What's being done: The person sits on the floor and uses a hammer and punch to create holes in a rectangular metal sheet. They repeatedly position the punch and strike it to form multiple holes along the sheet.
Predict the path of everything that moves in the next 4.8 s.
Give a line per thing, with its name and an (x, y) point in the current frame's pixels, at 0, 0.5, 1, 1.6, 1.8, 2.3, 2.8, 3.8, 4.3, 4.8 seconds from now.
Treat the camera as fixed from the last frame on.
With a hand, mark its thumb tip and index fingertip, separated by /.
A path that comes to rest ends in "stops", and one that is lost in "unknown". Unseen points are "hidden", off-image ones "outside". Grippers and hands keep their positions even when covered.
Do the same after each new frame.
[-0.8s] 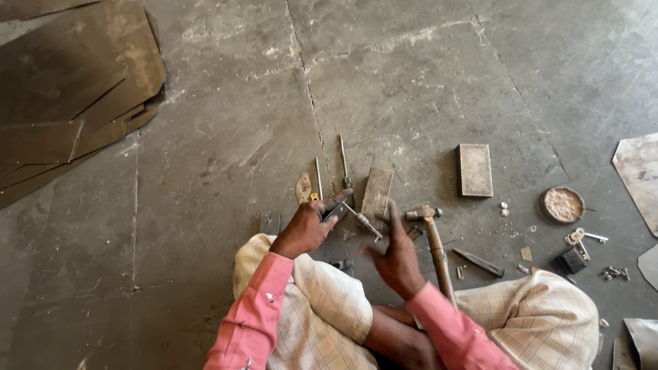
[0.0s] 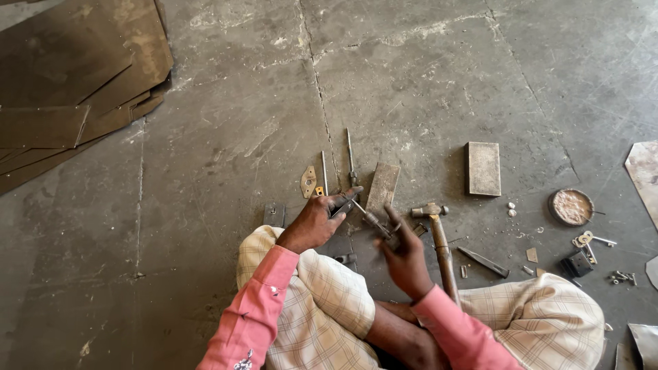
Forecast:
rectangular metal plate with holes: (342, 206) (343, 207) (342, 205) (342, 204) (345, 206) (351, 219) (357, 217) (355, 215) (352, 213) (314, 201)
T-handle tap wrench: (372, 220) (373, 221) (370, 218) (371, 215) (375, 220) (382, 231) (393, 239) (387, 239) (392, 239) (377, 257)
left hand: (345, 215)/(359, 186) (345, 216)/(359, 186) (344, 216)/(358, 187) (344, 215)/(359, 185) (345, 215)/(359, 186) (356, 227)/(370, 197) (358, 230)/(368, 193) (358, 230)/(367, 191) (356, 226)/(367, 192) (324, 205)/(313, 204)
right hand: (379, 240)/(387, 202) (374, 251)/(369, 227) (386, 236)/(372, 215) (395, 238)/(373, 216) (387, 245)/(387, 207) (374, 230)/(365, 229) (370, 242)/(366, 227) (381, 242)/(385, 235) (381, 255)/(395, 244) (514, 250)/(514, 240)

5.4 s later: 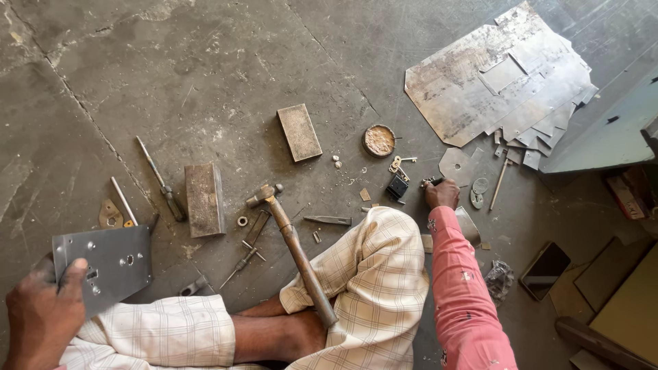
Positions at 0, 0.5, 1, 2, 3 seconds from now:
rectangular metal plate with holes: (104, 267) (100, 269) (187, 240) (196, 255) (214, 254)
bunch of small screws: (430, 183) (431, 182) (388, 189) (260, 208) hidden
left hand: (82, 266)/(75, 266) (75, 268)/(68, 267) (128, 256)/(132, 257) (170, 278)/(206, 250) (178, 276)/(227, 251)
right hand: (426, 181)/(438, 185) (434, 181)/(434, 173) (463, 175)/(461, 182) (272, 205)/(267, 212) (219, 293)/(210, 290)

